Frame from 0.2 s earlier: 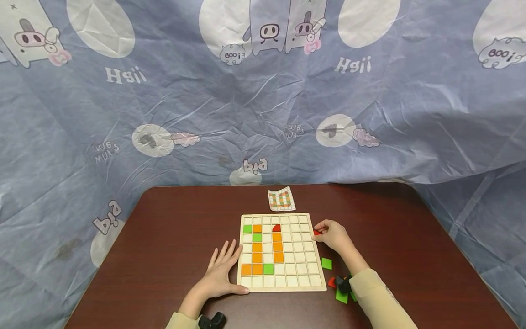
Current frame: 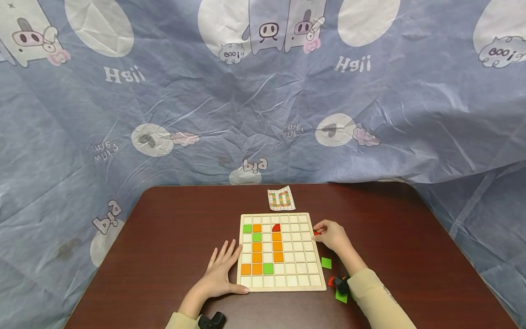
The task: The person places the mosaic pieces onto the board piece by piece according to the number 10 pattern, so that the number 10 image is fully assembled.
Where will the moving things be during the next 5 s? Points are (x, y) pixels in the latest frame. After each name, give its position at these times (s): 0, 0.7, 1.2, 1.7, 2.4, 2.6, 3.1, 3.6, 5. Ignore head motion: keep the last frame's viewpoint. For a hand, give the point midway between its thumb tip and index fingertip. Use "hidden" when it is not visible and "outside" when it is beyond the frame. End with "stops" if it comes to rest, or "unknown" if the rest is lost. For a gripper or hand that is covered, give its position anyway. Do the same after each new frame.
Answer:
red quarter-circle mosaic piece: (318, 232) (319, 237) (320, 239) (320, 236) (284, 256) (283, 259) (279, 266) stops
right hand: (320, 235) (322, 239) (325, 242) (322, 240) (291, 256) (287, 261) (283, 267) (285, 267) (330, 263)

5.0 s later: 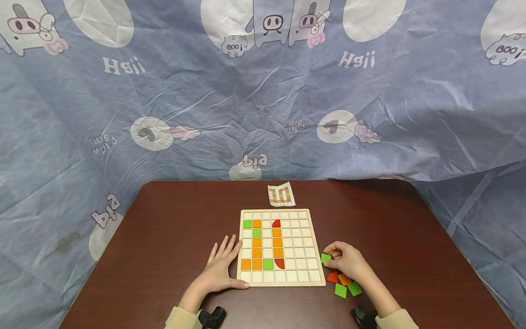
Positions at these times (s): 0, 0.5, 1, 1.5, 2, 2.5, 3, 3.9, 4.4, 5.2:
green square mosaic piece: (326, 259) (327, 259) (328, 252) (314, 243) (295, 254) (291, 261) stops
right hand: (330, 260) (331, 262) (331, 255) (318, 244) (300, 253) (295, 261) (295, 263) (327, 254) (362, 264) (366, 278)

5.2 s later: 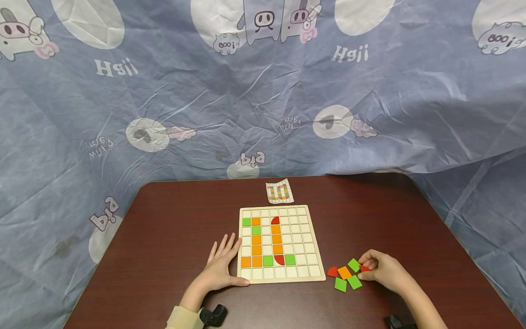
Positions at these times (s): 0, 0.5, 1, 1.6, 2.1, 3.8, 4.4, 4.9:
red quarter-circle mosaic piece: (365, 269) (367, 268) (356, 250) (313, 251) (300, 259) stops
right hand: (365, 271) (367, 271) (356, 252) (318, 250) (307, 257) (345, 250) (355, 263) (356, 266)

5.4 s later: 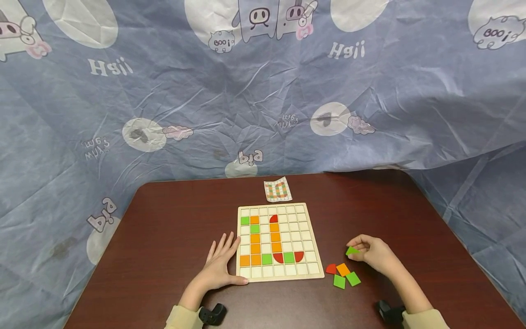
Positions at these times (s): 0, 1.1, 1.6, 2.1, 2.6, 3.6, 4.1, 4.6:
green square mosaic piece: (352, 251) (297, 243) stops
right hand: (353, 252) (302, 243) (302, 245) (305, 237) (327, 233) (347, 267) (346, 273) (349, 273)

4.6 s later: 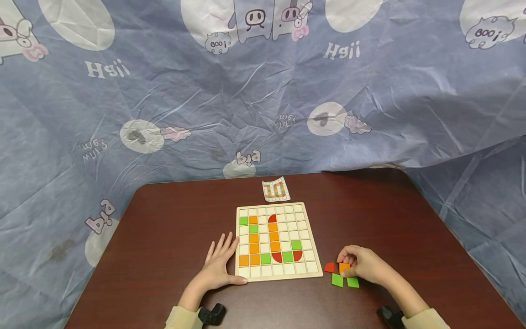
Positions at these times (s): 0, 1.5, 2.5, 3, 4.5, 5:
orange square mosaic piece: (344, 268) (308, 228) (294, 233) stops
right hand: (346, 271) (313, 229) (299, 232) (300, 233) (334, 250) (353, 273)

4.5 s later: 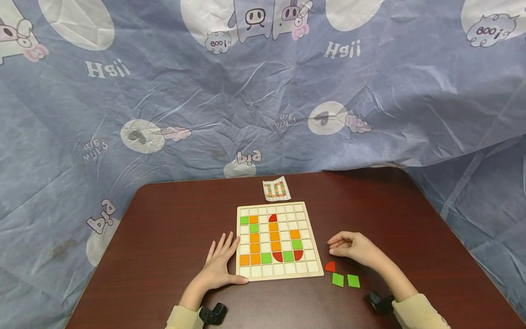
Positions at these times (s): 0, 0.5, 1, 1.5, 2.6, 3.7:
green square mosaic piece: (353, 281) (353, 281) (354, 280) (357, 278) (303, 223) (293, 224)
right hand: (335, 249) (354, 273) (354, 282) (355, 280) (309, 221) (298, 221)

